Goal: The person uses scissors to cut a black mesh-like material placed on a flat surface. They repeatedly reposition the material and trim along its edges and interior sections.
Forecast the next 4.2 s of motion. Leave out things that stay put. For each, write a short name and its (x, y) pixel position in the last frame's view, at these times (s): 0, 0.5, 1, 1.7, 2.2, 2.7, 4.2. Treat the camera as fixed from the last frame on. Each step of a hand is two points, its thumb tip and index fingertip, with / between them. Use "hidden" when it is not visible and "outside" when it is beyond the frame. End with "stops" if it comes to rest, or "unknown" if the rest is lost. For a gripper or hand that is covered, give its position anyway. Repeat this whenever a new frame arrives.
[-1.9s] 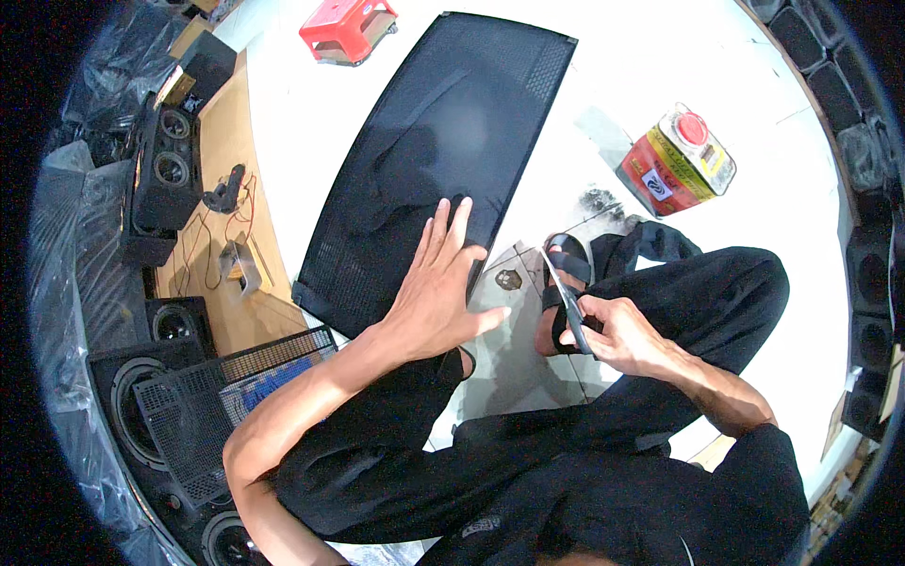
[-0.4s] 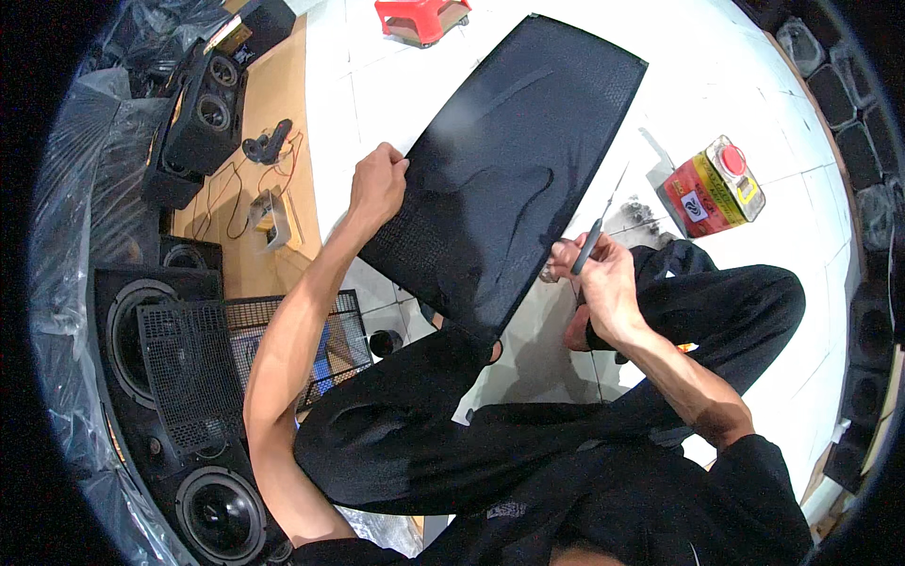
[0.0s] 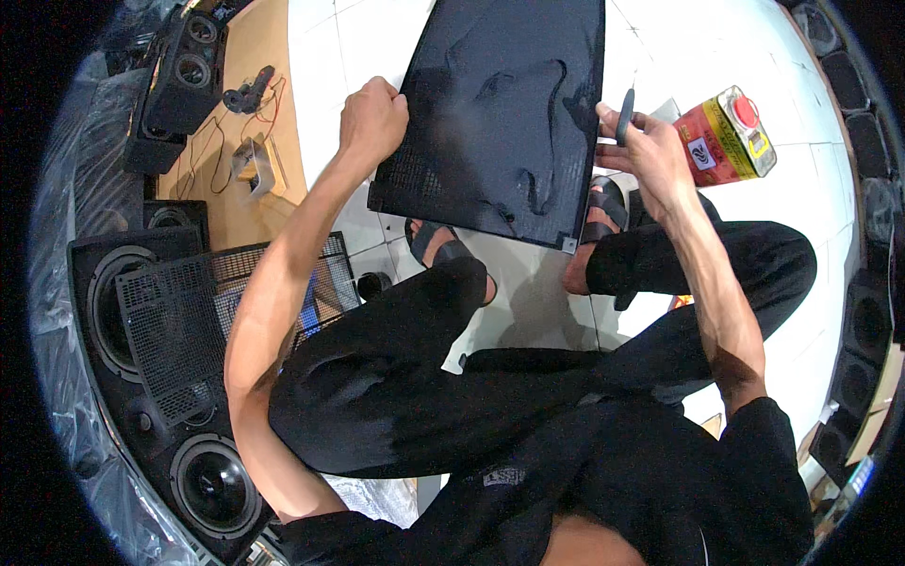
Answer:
black cloth-covered mesh speaker grille: (502, 106) (505, 122) (493, 126) stops
black-handled scissors: (628, 106) (660, 261) (618, 288) (607, 282) (604, 278) (587, 265) (567, 253)
left hand: (402, 96)/(388, 99) (502, 242)/(506, 217) (509, 235)/(504, 229) (510, 232)/(504, 228) (508, 233)/(502, 229) (504, 234)/(506, 228) (510, 216)/(505, 210)
right hand: (603, 102)/(598, 122) (676, 303)/(680, 284) (656, 325)/(667, 311) (644, 309)/(659, 301) (639, 304)/(665, 297) (627, 297)/(642, 277) (610, 271)/(622, 256)

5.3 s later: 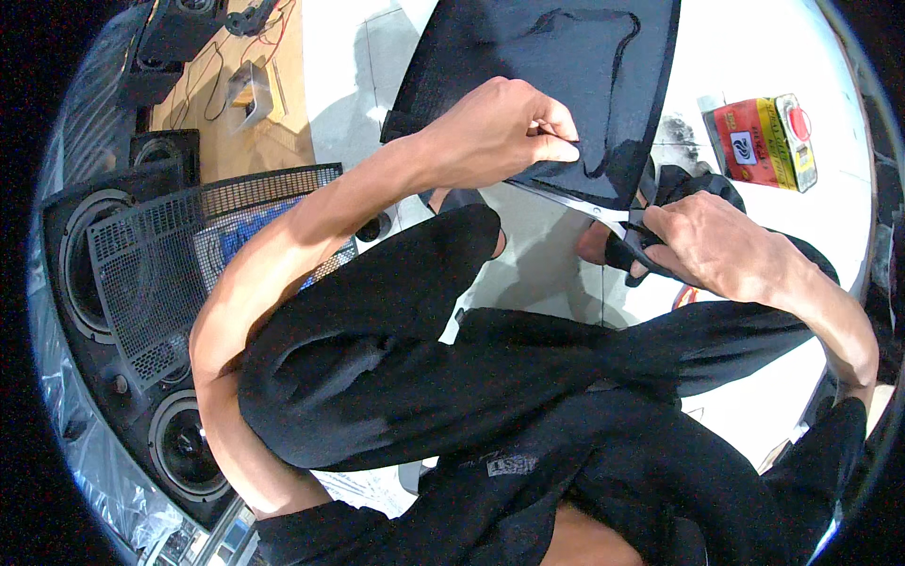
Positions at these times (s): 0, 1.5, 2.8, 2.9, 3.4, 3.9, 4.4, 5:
black-handled scissors: (611, 218) (588, 201) (577, 200) (576, 199) (562, 194) (556, 186) (541, 180) (537, 181)
left hand: (568, 156)/(560, 143) (571, 126)/(559, 118) (478, 156)/(467, 147) (480, 156)/(469, 147) (479, 155)/(468, 146) (485, 146)/(472, 136) (488, 142)/(473, 132) (487, 135)/(475, 123)
right hand: (648, 253)/(664, 242) (624, 236)/(645, 222) (615, 236)/(638, 222) (611, 234)/(636, 221) (597, 231)/(621, 213) (595, 221)/(615, 206) (578, 212)/(601, 199) (572, 213)/(597, 201)

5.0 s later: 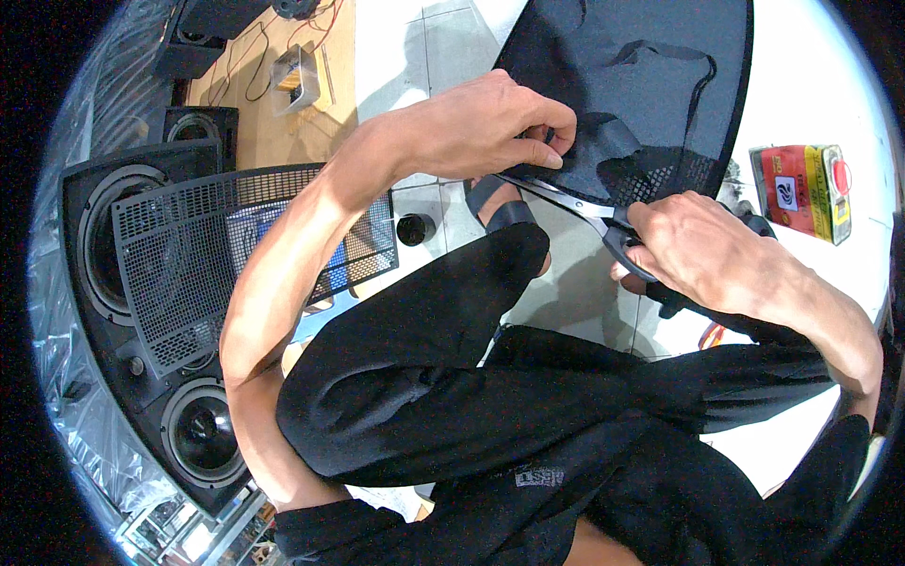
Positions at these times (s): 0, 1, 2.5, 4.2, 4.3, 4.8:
black cloth-covered mesh speaker grille: (631, 88) (628, 93) (631, 96) (615, 114) stops
black-handled scissors: (600, 215) (577, 197) (678, 219) (757, 213) stops
left hand: (556, 161)/(543, 146) (558, 147)/(549, 133) (542, 131)/(541, 104) (502, 221)/(509, 185) (507, 227)/(512, 193) (478, 207)/(486, 174)
right hand: (632, 254)/(654, 243) (616, 234)/(637, 225) (702, 269)/(725, 256) (734, 248)/(744, 255) stops

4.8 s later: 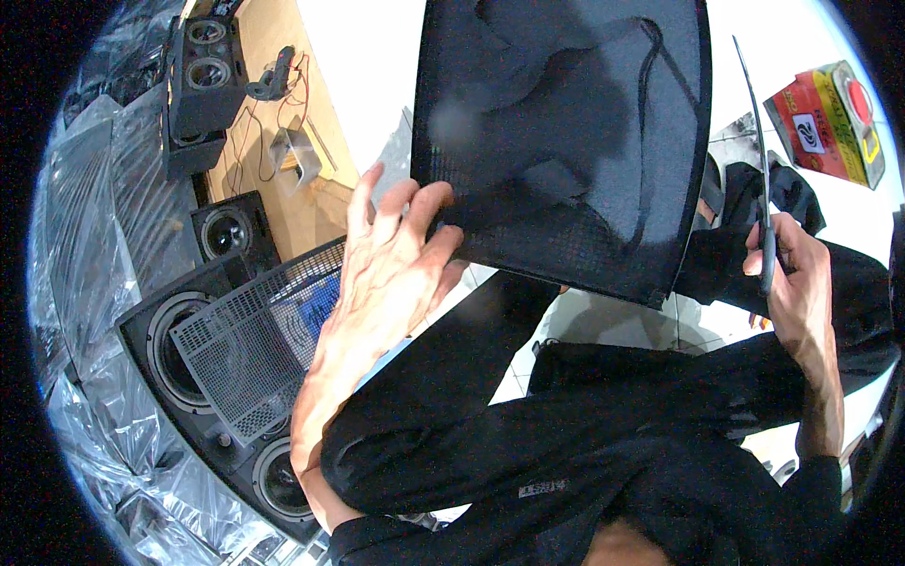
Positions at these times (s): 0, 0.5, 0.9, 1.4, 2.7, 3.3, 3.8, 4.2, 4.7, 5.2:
black cloth-covered mesh speaker grille: (566, 130) (565, 131) (567, 129) (573, 130) (579, 94) (592, 56) (626, 119) (628, 130) (630, 142) (633, 143)
black-handled scissors: (766, 201) (763, 204) (762, 202) (760, 201) (780, 200) (784, 144) (861, 150) (831, 185) (702, 328) (702, 302)
left hand: (454, 276)/(448, 247) (449, 281)/(445, 248) (467, 297)/(459, 258) (482, 250)/(469, 216) (519, 137)/(466, 47) (487, 146)/(462, 171) (558, 268)/(538, 236) (568, 280)/(559, 263) (597, 257)/(581, 242) (604, 258)/(587, 242)
right hand: (736, 254)/(759, 251) (734, 256)/(753, 253) (733, 256)/(753, 250) (731, 250)/(752, 245) (738, 220)/(729, 201) (738, 160)/(750, 158) (850, 158)/(829, 160) (806, 239)/(804, 242) (740, 375)/(752, 362) (744, 350)/(755, 330)

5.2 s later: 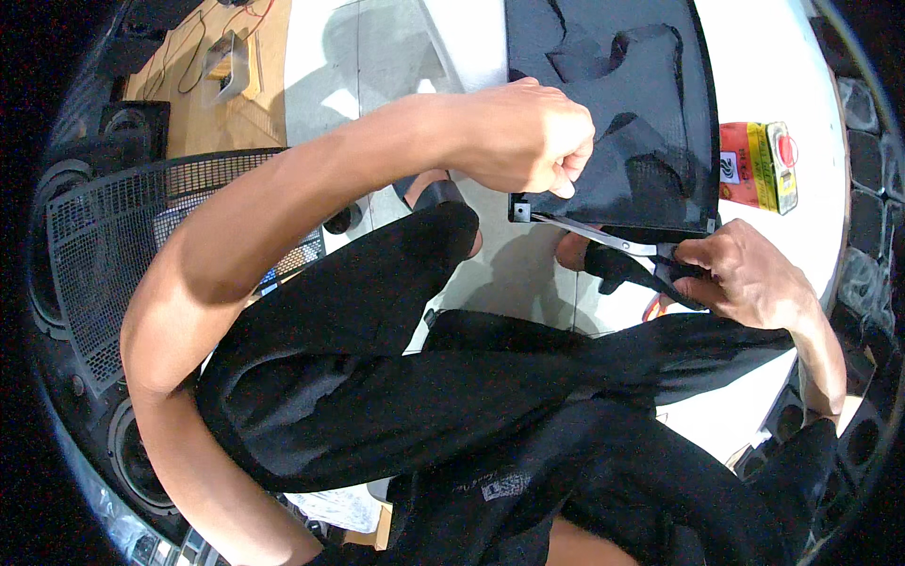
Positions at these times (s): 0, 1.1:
black cloth-covered mesh speaker grille: (619, 96) (605, 82)
black-handled scissors: (643, 252) (640, 214)
left hand: (566, 189)/(550, 174) (582, 194)/(572, 176)
right hand: (684, 295)/(694, 277) (673, 246)/(690, 229)

